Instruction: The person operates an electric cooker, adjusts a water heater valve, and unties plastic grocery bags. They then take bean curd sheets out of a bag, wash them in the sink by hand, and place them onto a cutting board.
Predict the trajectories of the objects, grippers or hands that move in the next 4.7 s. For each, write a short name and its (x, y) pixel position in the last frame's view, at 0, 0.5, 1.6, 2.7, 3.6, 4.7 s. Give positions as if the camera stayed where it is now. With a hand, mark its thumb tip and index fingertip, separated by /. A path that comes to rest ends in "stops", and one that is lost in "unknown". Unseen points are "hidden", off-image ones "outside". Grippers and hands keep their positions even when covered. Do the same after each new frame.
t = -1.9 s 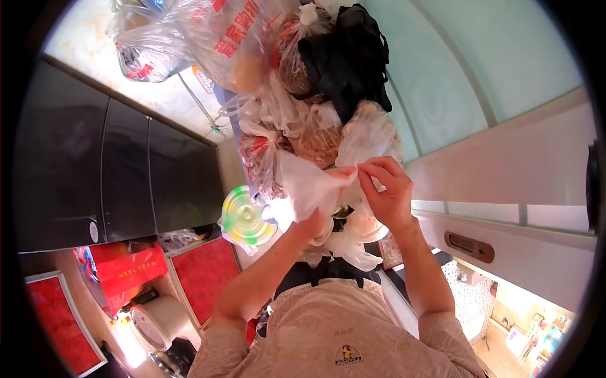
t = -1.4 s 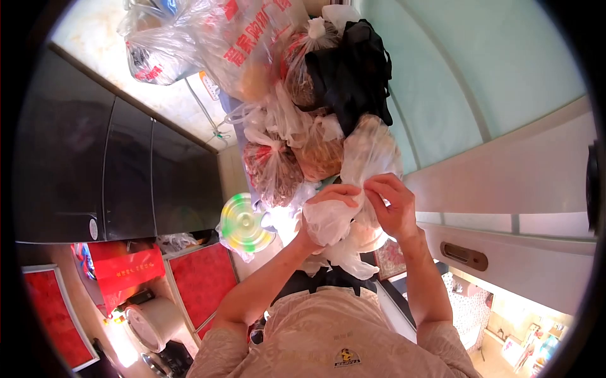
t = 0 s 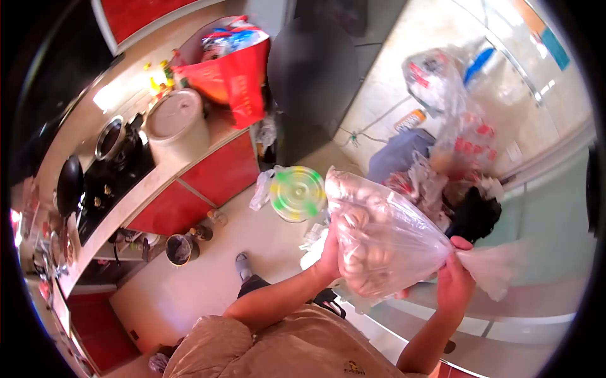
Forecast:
clear plastic bag of garlic: (381, 236) (183, 193) (76, 320) (60, 308) (62, 320) (47, 291)
left hand: (333, 213)/(364, 214) (147, 197)/(177, 178) (74, 312)/(73, 307) (63, 306)/(61, 303) (63, 323)/(58, 318) (42, 289)/(43, 291)
right hand: (454, 256)/(458, 241) (253, 190)/(267, 167) (66, 302)/(66, 298) (57, 299)/(56, 300) (61, 316)/(63, 317) (47, 282)/(48, 283)

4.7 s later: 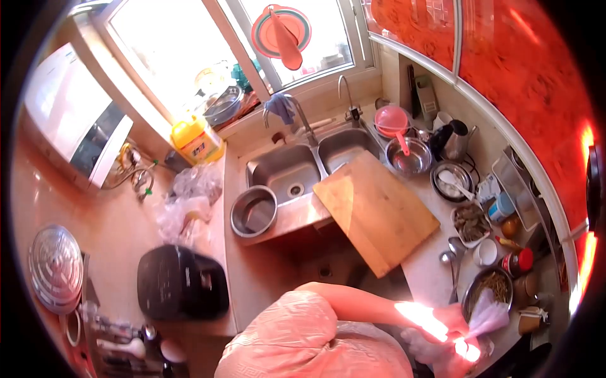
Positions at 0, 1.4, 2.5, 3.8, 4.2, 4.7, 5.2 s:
clear plastic bag of garlic: (443, 348) (450, 265) (456, 254) (449, 268) (453, 269) (455, 273) (455, 276)
left hand: (455, 340)/(450, 340) (448, 267)/(453, 264) (449, 267)/(452, 264) (429, 280)/(440, 278) (441, 278)/(443, 277) stops
right hand: (458, 336)/(456, 332) (458, 272)/(461, 272) (454, 270)/(455, 271) (439, 282)/(436, 281) (438, 284)/(438, 282) (439, 285)/(438, 285) (439, 284)/(435, 286)

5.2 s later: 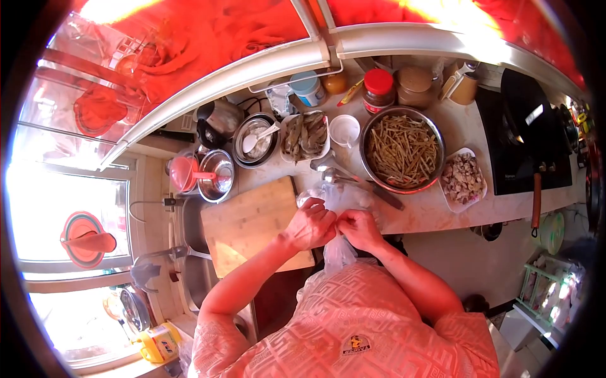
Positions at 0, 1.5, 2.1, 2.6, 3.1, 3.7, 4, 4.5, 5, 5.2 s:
left hand: (331, 224)/(329, 221) (334, 219)/(333, 218) (335, 216)/(336, 213) (334, 221)/(333, 215) (332, 220)/(333, 216) (332, 219)/(333, 213) (336, 220)/(334, 215) (334, 219)/(335, 217) (340, 223)/(343, 219) (340, 225)/(338, 222)

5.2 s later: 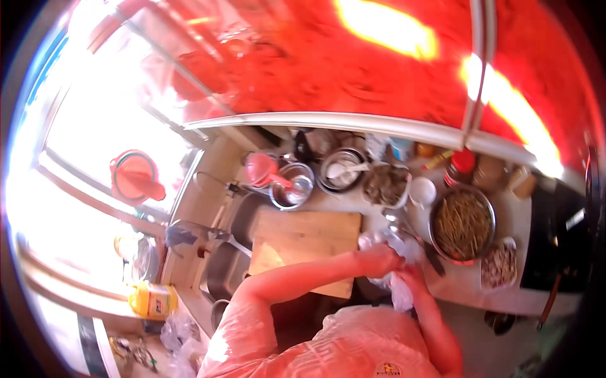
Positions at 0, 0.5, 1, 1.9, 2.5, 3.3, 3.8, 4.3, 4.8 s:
clear plastic bag of garlic: (396, 255) (388, 258) (383, 254) (387, 253) (388, 252) (390, 254) (388, 252) (384, 252) (383, 256)
left hand: (393, 269)/(393, 266) (394, 270)/(390, 265) (393, 271)/(389, 265) (389, 267)/(386, 264) (388, 267)/(385, 263) (386, 266)/(387, 265) (394, 264)/(396, 261) (400, 264)/(401, 262) (399, 258)/(401, 260)
right hand: (395, 271)/(393, 273) (404, 266)/(398, 273) (401, 269)/(400, 273) (394, 265)/(390, 266) (394, 262)/(389, 263) (398, 266)/(392, 267) (406, 261)/(397, 267) (401, 275)/(412, 262) (409, 263)/(410, 260)

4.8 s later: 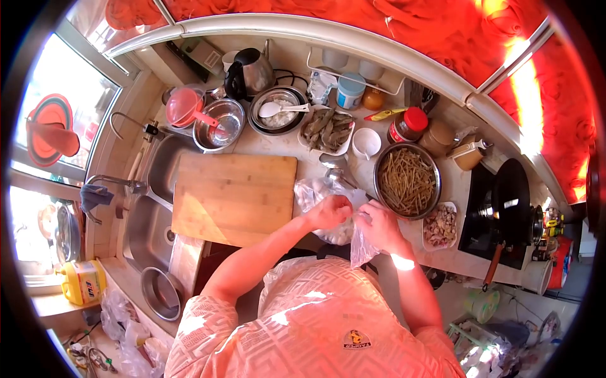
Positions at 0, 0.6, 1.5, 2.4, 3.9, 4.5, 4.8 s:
clear plastic bag of garlic: (329, 208) (330, 207) (334, 213) (340, 217) (349, 220) stops
left hand: (349, 210)/(349, 212) (350, 208)/(346, 208) (343, 204)/(343, 204) (346, 212)/(347, 209) (375, 222)/(378, 225) (394, 203)/(383, 218) (379, 219)/(377, 185)
right hand: (361, 217)/(362, 213) (356, 212)/(356, 210) (353, 214)/(353, 208) (354, 214)/(348, 216) (420, 247)/(415, 242) (452, 304)/(449, 301) (425, 285)/(420, 283)

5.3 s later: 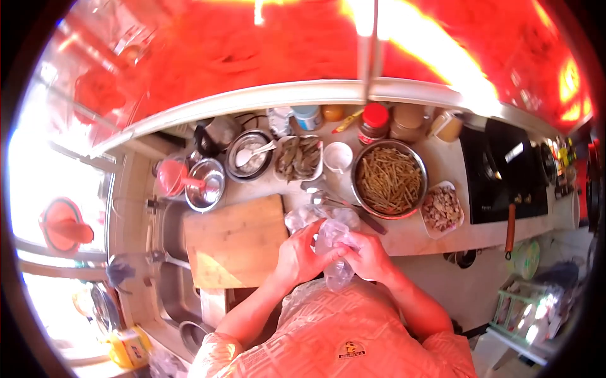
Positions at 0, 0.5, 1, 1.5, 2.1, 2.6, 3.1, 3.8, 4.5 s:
left hand: (336, 248)/(323, 225) (280, 235)/(277, 222) (311, 269)/(293, 255) (284, 259)/(276, 272) (278, 261)/(271, 272) (284, 253)/(277, 264) (318, 245)/(318, 239) (306, 235)/(319, 239) (289, 228)/(303, 235)
right hand: (341, 243)/(340, 238) (363, 256)/(369, 270) (367, 271)/(359, 283) (328, 272)/(324, 268) (322, 249)/(322, 240) (322, 256)/(324, 240) (326, 247)/(324, 236) (347, 227)/(336, 230) (352, 223)/(341, 216)

